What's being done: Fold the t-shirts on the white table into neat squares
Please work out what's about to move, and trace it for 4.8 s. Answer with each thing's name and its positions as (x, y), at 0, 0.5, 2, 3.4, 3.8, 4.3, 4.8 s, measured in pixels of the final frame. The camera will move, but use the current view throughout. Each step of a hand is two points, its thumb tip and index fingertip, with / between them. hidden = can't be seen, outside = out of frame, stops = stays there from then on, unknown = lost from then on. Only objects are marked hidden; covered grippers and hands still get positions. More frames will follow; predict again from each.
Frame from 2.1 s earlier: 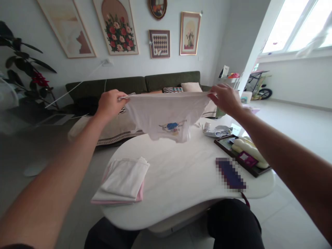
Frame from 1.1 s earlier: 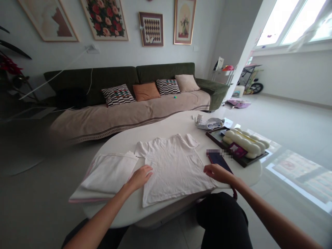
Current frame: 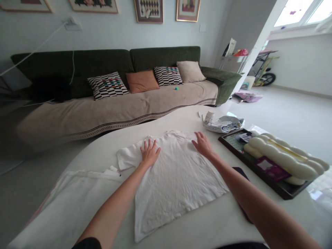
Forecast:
white t-shirt with blue cartoon print: (174, 178) (172, 173) (178, 197) (177, 191) (188, 187) (187, 188) (184, 186)
left hand: (160, 149)/(155, 141) (163, 159)/(158, 148) (129, 230)/(137, 216) (118, 160)/(117, 154) (154, 141)/(151, 136) (145, 151)/(142, 149) (146, 155)/(143, 148)
right hand: (194, 141)/(196, 134) (183, 150)/(188, 141) outside/(152, 233) outside (183, 242)/(184, 238) outside/(182, 227) (186, 240)/(178, 225)

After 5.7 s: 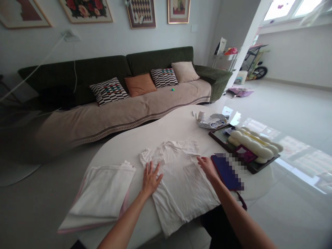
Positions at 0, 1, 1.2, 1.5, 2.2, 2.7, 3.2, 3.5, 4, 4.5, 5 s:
white t-shirt with blue cartoon print: (179, 183) (169, 186) (171, 186) (170, 188) (168, 188) (167, 185) (166, 185) (167, 186) (164, 187) (163, 213) (162, 188)
left hand: (162, 174)/(159, 163) (151, 159)/(148, 157) (155, 157)/(153, 157) (151, 152)/(151, 151) (150, 153)/(148, 150) (168, 143)/(167, 143) (169, 156)/(168, 148) (171, 167)/(168, 155) (158, 236)/(173, 212) (154, 228)/(161, 220) (147, 178)/(148, 175)

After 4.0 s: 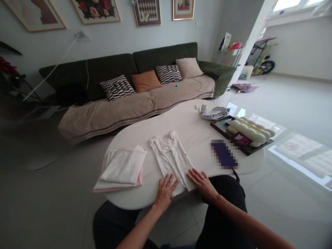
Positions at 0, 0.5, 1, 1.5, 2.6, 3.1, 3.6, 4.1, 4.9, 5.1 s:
white t-shirt with blue cartoon print: (172, 160) (173, 170) (171, 162) (168, 162) (163, 157) (178, 160) (182, 142) (194, 125) stops
left hand: (167, 197)/(178, 181) (166, 183)/(171, 181) (157, 157)/(158, 155) (169, 163)/(165, 154) (152, 152)/(150, 145) (156, 175)/(156, 166) (156, 174)/(157, 165) (155, 175)/(157, 164) (152, 171)/(155, 164) (132, 159)/(137, 149)
right hand: (200, 183)/(187, 175) (193, 172)/(187, 171) (182, 149)/(180, 148) (170, 161)/(169, 152) (171, 150)/(168, 148) (187, 164)/(187, 157) (176, 150)/(179, 142) (187, 129)/(192, 124) (175, 185)/(172, 172) (175, 185)/(172, 172)

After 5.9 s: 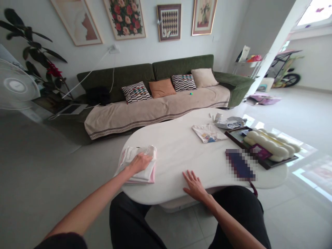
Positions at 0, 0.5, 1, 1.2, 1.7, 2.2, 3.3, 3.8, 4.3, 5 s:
white number 7 jersey with navy trim: (139, 163) (164, 173) (196, 166) (184, 158) (189, 130) (186, 159) (186, 161) (185, 160) (189, 159) (194, 161)
left hand: (148, 162)/(150, 164) (154, 177)/(151, 173) (136, 137)/(133, 138) (151, 118)/(147, 120) (156, 144)/(160, 143) (173, 172)/(176, 170) (159, 139)/(159, 138) (156, 141)/(152, 142) (160, 136)/(158, 135) (176, 140)/(175, 136)
right hand: (184, 190)/(181, 172) (181, 171)/(183, 170) unknown

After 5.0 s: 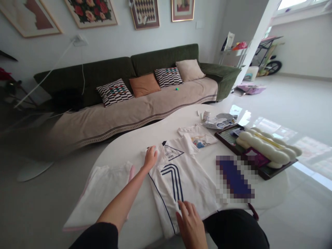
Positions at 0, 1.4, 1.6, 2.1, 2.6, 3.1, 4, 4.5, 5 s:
white number 7 jersey with navy trim: (179, 183) (174, 187) (168, 191) (169, 191) (166, 191) (166, 189) (165, 185) (167, 185) (164, 182)
left hand: (157, 151)/(156, 146) (165, 165)/(164, 157) (149, 154)/(155, 155) (156, 148)/(158, 149) unknown
right hand: (178, 214)/(174, 202) (186, 151)/(186, 150) (162, 172)/(157, 165) (199, 215)/(197, 210) (183, 229)/(180, 223) (189, 224)/(179, 214) (171, 194)/(168, 183) (174, 223)/(171, 198) (173, 223)/(171, 199)

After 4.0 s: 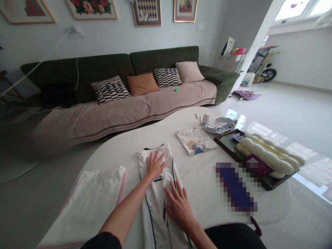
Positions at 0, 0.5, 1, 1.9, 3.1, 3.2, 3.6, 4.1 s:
white number 7 jersey with navy trim: (161, 196) (163, 196) (160, 193) (160, 199) (164, 202) (165, 201) (164, 199) (162, 199)
left hand: (166, 162)/(165, 153) (167, 163)/(165, 154) (161, 232)/(160, 208) outside/(159, 241) (151, 183)/(151, 179) (149, 182)/(149, 178) (145, 180)/(144, 171) (161, 199)/(158, 182)
right hand: (168, 207)/(165, 193) (170, 242)/(167, 211) (169, 243)/(167, 213) outside/(172, 227) (176, 180)/(172, 174) (176, 178)/(172, 172) (171, 177)/(169, 165) unknown

